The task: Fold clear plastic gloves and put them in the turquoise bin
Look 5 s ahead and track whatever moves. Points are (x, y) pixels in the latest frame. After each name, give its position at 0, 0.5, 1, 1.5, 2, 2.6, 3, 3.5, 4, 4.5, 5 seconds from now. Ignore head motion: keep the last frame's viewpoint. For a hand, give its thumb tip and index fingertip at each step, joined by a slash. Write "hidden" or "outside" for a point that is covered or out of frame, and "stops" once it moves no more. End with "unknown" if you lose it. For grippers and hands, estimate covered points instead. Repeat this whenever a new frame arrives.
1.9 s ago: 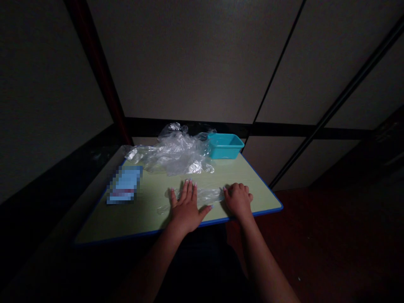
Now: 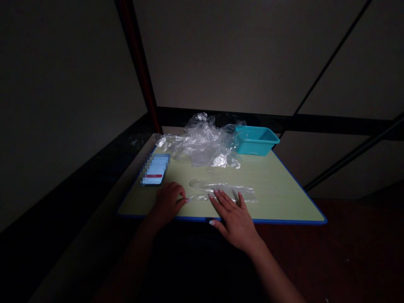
left hand: (185, 199)/(183, 198) (186, 199)/(187, 194) (184, 197)/(189, 192) (183, 198)/(185, 194) (199, 199)/(201, 192) (186, 189)/(185, 187) (184, 190)/(188, 184) (187, 188)/(191, 190) (180, 181)/(185, 180) (199, 182)/(197, 180) (204, 182)/(198, 184)
right hand: (211, 220)/(209, 196) (211, 224)/(209, 201) (196, 226)/(195, 204) (194, 225)/(196, 199) (196, 223)/(196, 199) (194, 225)/(195, 198) (195, 225)/(196, 198) (195, 225)/(195, 198) (203, 220)/(200, 194) (207, 212)/(208, 194) (249, 188)/(249, 185)

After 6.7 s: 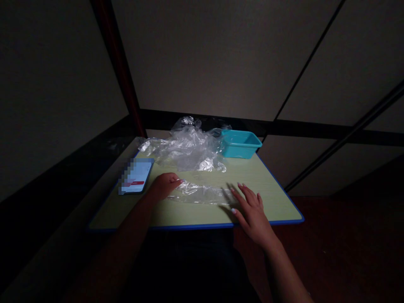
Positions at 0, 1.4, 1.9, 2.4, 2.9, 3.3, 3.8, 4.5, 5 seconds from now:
left hand: (182, 180)/(178, 185) (180, 190)/(179, 188) (179, 191)/(179, 192) (176, 191)/(175, 191) (174, 191)/(175, 192) (174, 190)/(174, 193) (165, 190)/(171, 190) (186, 204)/(188, 190) (179, 203)/(184, 188)
right hand: (234, 207)/(231, 191) (198, 188)/(195, 184) (200, 190)/(195, 189) (201, 189)/(195, 189) (201, 191)/(195, 191) (196, 193)/(189, 187) (194, 201)/(187, 198) (195, 199)/(186, 191) (193, 203)/(185, 186)

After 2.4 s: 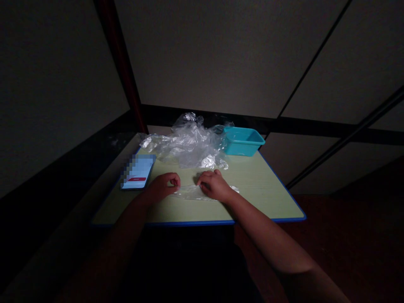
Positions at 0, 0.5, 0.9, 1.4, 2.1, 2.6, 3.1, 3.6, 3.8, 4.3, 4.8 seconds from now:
left hand: (178, 188)/(177, 188) (176, 188)/(177, 189) (176, 187)/(176, 189) (167, 186)/(173, 187) (188, 200)/(190, 186) (181, 200)/(186, 185) (180, 198)/(183, 180) (181, 186)/(184, 177) (180, 190)/(185, 185) (180, 199)/(186, 194) (181, 202)/(187, 193)
right hand: (203, 187)/(197, 186) (203, 188)/(197, 188) (198, 190)/(190, 184) (196, 198)/(189, 195) (198, 196)/(188, 188) (195, 199)/(187, 183) (235, 184)/(237, 185) (235, 187)/(238, 189) (232, 190)/(237, 192) (232, 193)/(236, 191) unknown

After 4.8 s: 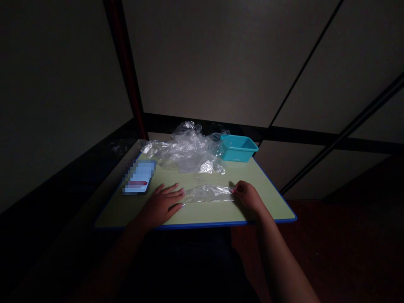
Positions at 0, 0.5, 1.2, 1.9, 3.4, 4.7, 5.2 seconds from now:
left hand: (181, 205)/(187, 197) (183, 207)/(187, 198) (180, 199)/(184, 185) (193, 194)/(195, 175) (202, 205)/(205, 188) (204, 209)/(203, 191) (202, 208)/(203, 191)

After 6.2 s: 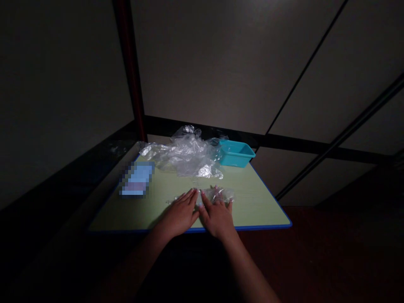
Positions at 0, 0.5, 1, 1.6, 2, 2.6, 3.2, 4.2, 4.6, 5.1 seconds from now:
clear plastic glove: (205, 197) (200, 197) (194, 197) (193, 196) (192, 198) (186, 200) (184, 199) stops
left hand: (199, 210)/(200, 193) (188, 194)/(189, 179) (187, 182)/(191, 192) (189, 190)/(189, 193) (184, 194)/(183, 195) (181, 194)/(179, 200) (176, 193)/(171, 200) (173, 191)/(169, 197) (173, 191)/(169, 198) (169, 192)/(168, 197)
right hand: (198, 205)/(202, 191) (196, 207)/(200, 192) (189, 211)/(193, 196) (186, 213)/(196, 200) (191, 218)/(189, 202) (189, 214)/(190, 192) (194, 215)/(194, 191) (191, 221)/(185, 204) (189, 220)/(187, 203) (192, 219)/(186, 207)

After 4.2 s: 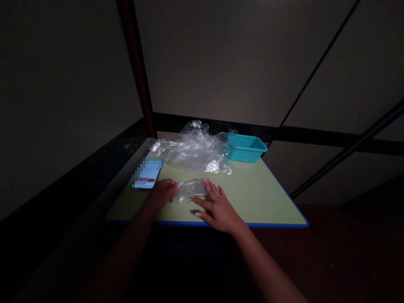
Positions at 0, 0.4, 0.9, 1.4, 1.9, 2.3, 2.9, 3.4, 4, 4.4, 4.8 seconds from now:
left hand: (180, 185)/(176, 191) (180, 185)/(177, 192) (176, 186)/(176, 191) (178, 188)/(178, 192) (175, 184)/(172, 184) (186, 211)/(186, 193) (182, 208)/(185, 191) (199, 203)/(199, 185) (190, 204)/(190, 187) (189, 203)/(189, 186) (190, 205)/(189, 189)
right hand: (197, 215)/(192, 198) (196, 213)/(194, 198) (198, 212)/(193, 201) (190, 209)/(189, 188) (189, 211)/(186, 192) (189, 213)/(183, 197) (192, 206)/(191, 189) (194, 207)/(193, 187) (191, 208)/(192, 187) (191, 208)/(192, 186) (200, 203)/(199, 180)

